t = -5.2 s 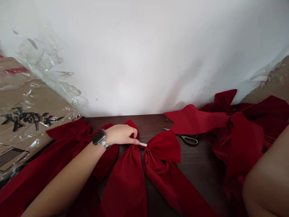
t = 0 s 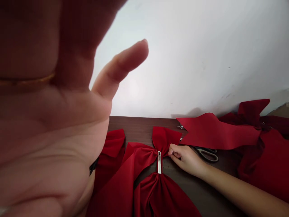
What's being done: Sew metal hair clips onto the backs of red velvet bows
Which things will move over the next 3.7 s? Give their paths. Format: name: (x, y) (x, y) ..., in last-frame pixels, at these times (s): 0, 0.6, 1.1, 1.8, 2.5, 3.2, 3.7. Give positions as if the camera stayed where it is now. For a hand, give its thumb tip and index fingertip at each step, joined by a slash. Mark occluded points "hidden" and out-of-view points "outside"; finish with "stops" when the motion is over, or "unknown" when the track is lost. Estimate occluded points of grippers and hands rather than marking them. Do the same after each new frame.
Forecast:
red velvet bow with metal hair clip: (160, 163) (160, 164) (160, 163) (164, 165) (167, 168) (167, 163) (166, 165)
right hand: (170, 154)/(172, 159) (171, 155)/(172, 159) (171, 154)/(168, 155) (173, 152)/(172, 156) (174, 151)/(175, 157) (174, 140)/(177, 135) (174, 140)/(178, 139)

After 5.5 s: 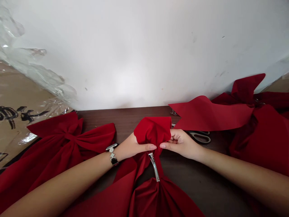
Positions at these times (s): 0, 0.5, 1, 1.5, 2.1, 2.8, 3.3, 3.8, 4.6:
red velvet bow with metal hair clip: (155, 166) (153, 156) (151, 160) (155, 158) (154, 159) (154, 159) (155, 162) (156, 165) (156, 169)
left hand: (156, 147)/(156, 135) (147, 134)/(151, 134) (153, 135)/(154, 137) (155, 143)/(156, 137) (158, 154)/(154, 145) (157, 153)/(154, 145) (158, 158)/(157, 153) (160, 163)/(158, 158) (159, 176)/(158, 156)
right hand: (160, 150)/(159, 147) (158, 149)/(163, 151) (155, 153)/(159, 150) (159, 149)/(157, 147) (168, 129)/(168, 127) (171, 126)/(168, 129) (170, 132)/(165, 138) (161, 146)/(165, 153) (160, 157)/(159, 157)

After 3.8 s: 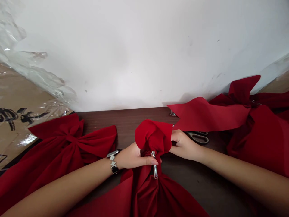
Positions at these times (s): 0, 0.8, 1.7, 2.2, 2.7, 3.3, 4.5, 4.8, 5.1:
red velvet bow with metal hair clip: (155, 165) (155, 170) (156, 170) (152, 169) (152, 173) (153, 177) (155, 179) (154, 168) (158, 160)
left hand: (159, 163)/(157, 159) (157, 176)/(157, 157) (153, 169)/(155, 153) (153, 143)/(157, 146) (151, 159)/(162, 155) (152, 171)/(160, 163) (154, 172)/(159, 162) (154, 160)/(152, 143) (158, 146)/(151, 132)
right hand: (159, 147)/(164, 154) (158, 157)/(157, 157) (158, 156)/(158, 162) (157, 156)/(158, 165) (156, 159)/(161, 168) (154, 160)/(161, 172) (155, 163)/(161, 167) (158, 154)/(163, 165) (165, 143)/(162, 152)

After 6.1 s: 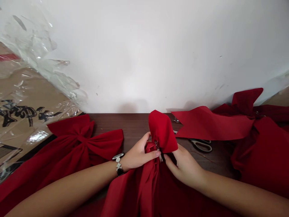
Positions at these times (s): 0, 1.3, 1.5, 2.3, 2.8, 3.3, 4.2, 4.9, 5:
red velvet bow with metal hair clip: (158, 154) (158, 159) (153, 152) (156, 157) (158, 166) (158, 162) (157, 170) (159, 173) (160, 173)
sewing needle with thread: hidden (209, 132) hidden hidden hidden (204, 112) (160, 160) (160, 164) (161, 164)
left hand: (161, 151)/(158, 133) (163, 162)/(163, 152) (157, 143)/(159, 141) (161, 150)/(162, 145) (163, 165)/(172, 161) (161, 160)/(169, 149) (159, 173)/(167, 159) (159, 175)/(163, 168) (160, 173)/(163, 170)
right hand: (167, 154)/(160, 151) (202, 130)/(204, 142) unknown

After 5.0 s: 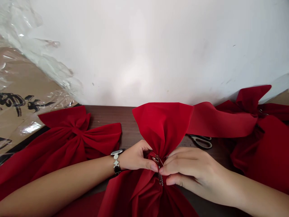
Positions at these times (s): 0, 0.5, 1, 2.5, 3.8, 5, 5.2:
left hand: (160, 171)/(162, 166) (160, 163)/(160, 165) (160, 172)/(163, 154) (159, 176)/(166, 156) (161, 179)/(163, 158) (162, 181)/(165, 157) (162, 182)/(163, 162)
right hand: (167, 183)/(161, 179) (167, 185)/(163, 182) (164, 184)/(160, 182) (165, 193)/(163, 189) (161, 188)/(161, 187) (162, 189)/(160, 188) (161, 186)/(162, 189)

